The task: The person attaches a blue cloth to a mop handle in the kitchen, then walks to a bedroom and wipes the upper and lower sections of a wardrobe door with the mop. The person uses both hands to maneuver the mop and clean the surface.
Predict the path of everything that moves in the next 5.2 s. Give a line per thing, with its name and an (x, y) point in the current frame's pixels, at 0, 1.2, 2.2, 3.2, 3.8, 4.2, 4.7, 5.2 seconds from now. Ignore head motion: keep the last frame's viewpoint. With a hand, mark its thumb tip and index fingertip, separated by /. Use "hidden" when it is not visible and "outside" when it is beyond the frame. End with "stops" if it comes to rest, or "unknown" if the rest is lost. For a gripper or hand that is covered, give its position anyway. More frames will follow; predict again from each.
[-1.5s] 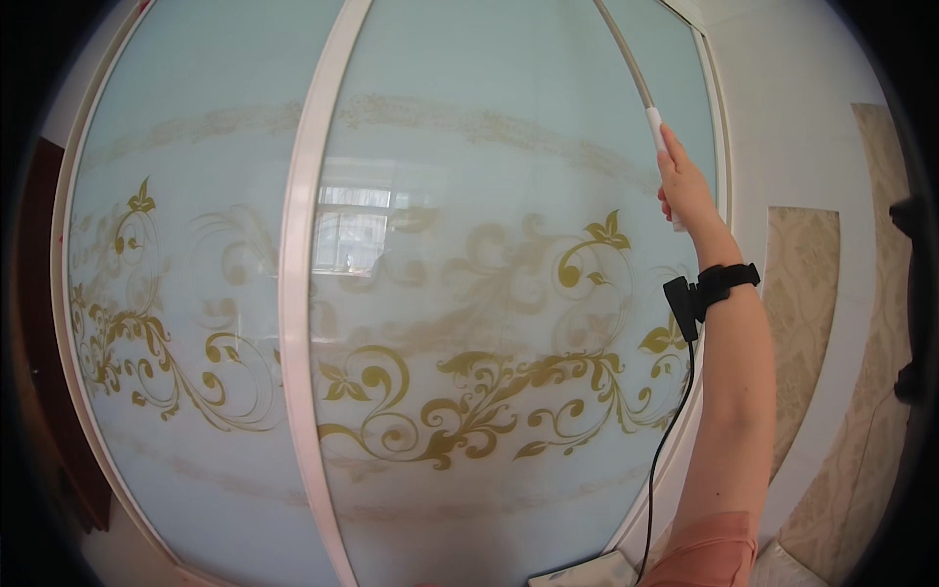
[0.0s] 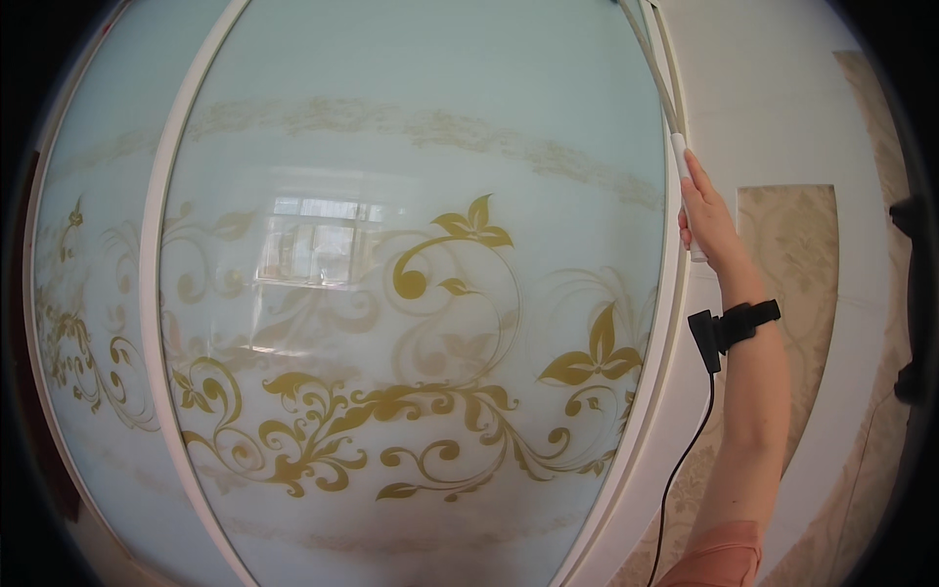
mop with blue cloth head: (662, 85) (633, 120) (106, 237) (38, 235) (68, 263) (61, 205) (113, 291) (87, 196)
left hand: outside outside (105, 453)/(83, 401) (43, 285)/(42, 287) (63, 387)/(63, 378) (62, 253)/(62, 251) (78, 429)/(79, 418) (85, 253)/(87, 251)
right hand: (687, 181)/(683, 155) (635, 324)/(651, 290) (148, 496)/(156, 468) (48, 389)/(48, 391) (86, 475)/(90, 480) (58, 358)/(66, 347) (98, 504)/(105, 508) (79, 368)/(85, 380)

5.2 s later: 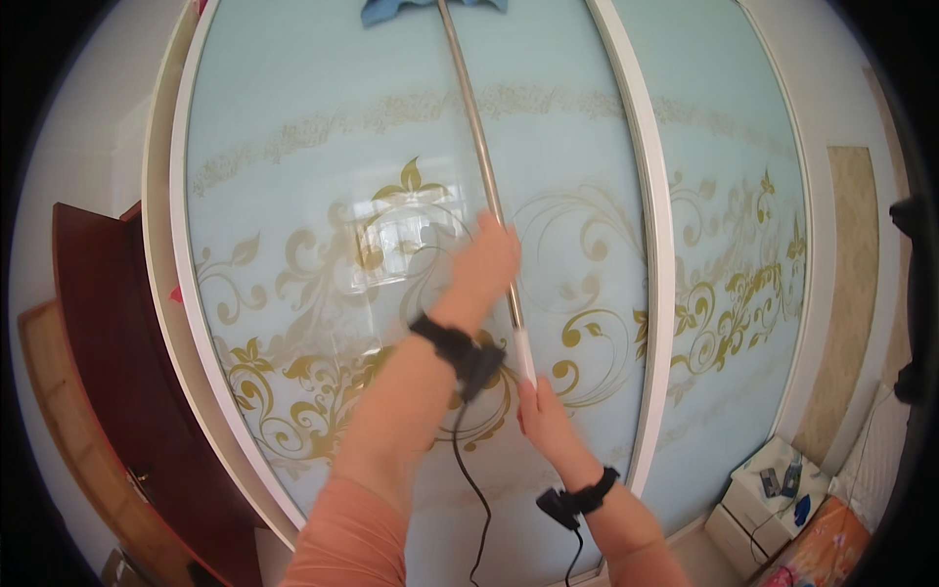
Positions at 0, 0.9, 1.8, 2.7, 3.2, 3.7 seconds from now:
mop with blue cloth head: (483, 154) (637, 138) (636, 190) (645, 430) (641, 335) (636, 495)
left hand: (512, 229)/(490, 230) (628, 450)/(614, 438) (648, 305)/(676, 263) (672, 565)/(671, 562) (669, 399)/(667, 398) (662, 539)/(661, 537)
right hand: (524, 385)/(524, 398) (697, 333)/(692, 350) (662, 435)/(655, 447) outside outside outside

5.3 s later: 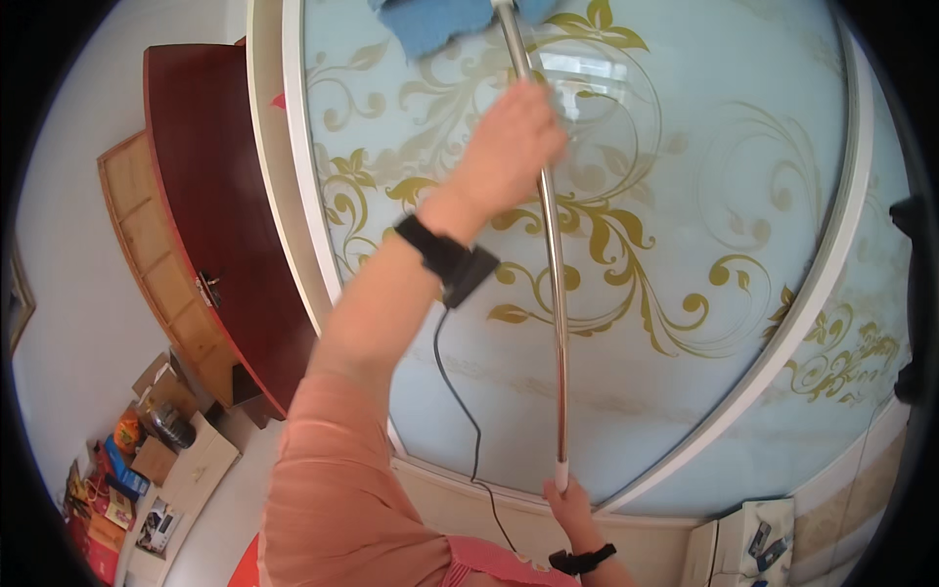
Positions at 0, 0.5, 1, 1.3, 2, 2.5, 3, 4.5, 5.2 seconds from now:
mop with blue cloth head: (549, 198) (541, 376) (434, 212) (406, 178) (425, 288) (375, 201) (388, 162) (418, 234) (427, 249)
left hand: (548, 156)/(550, 146) (551, 462)/(556, 456) (415, 187)/(420, 180) (421, 247)/(424, 240) (458, 364)/(452, 358) (398, 282)/(388, 272) (401, 244)/(391, 232) (358, 320)/(350, 316) (366, 336)/(360, 335)
right hand: (549, 486)/(558, 490) (556, 582)/(565, 584) (495, 489)/(505, 488) (514, 505)/(523, 506) (514, 525)/(522, 520) (475, 502)/(485, 497) (479, 492)/(489, 486) (388, 457)/(400, 455) (388, 466)/(400, 463)

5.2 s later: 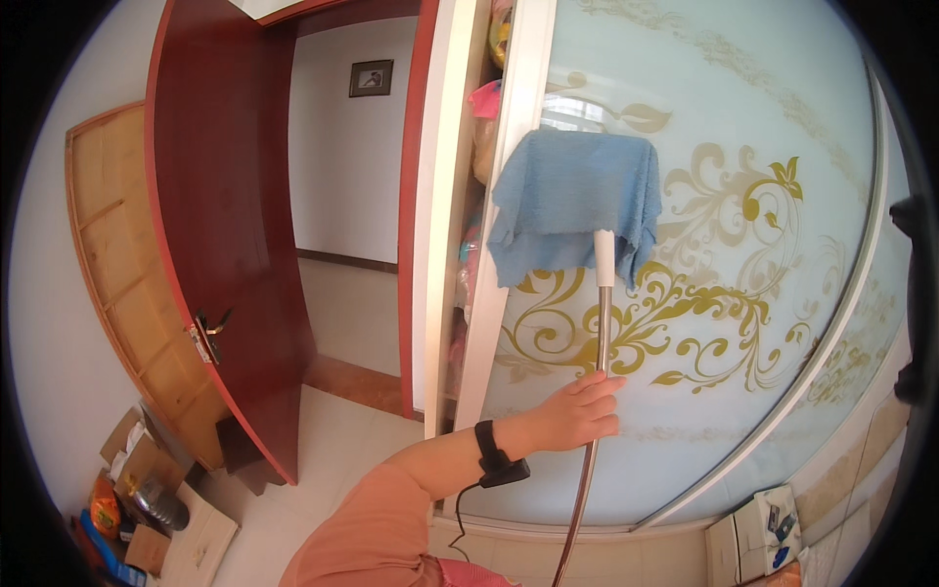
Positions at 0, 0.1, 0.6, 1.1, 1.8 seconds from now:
mop with blue cloth head: (605, 323) (604, 319) (626, 224) (632, 194) (645, 241)
left hand: (607, 426)/(603, 426) (610, 423)/(605, 421) (648, 213)/(644, 198) (657, 162)/(647, 147) (675, 225)/(667, 207)
right hand: (547, 539)/(547, 532) (546, 541)/(546, 534) (550, 540)/(549, 530) (553, 520)/(551, 513) (546, 532)/(549, 521)

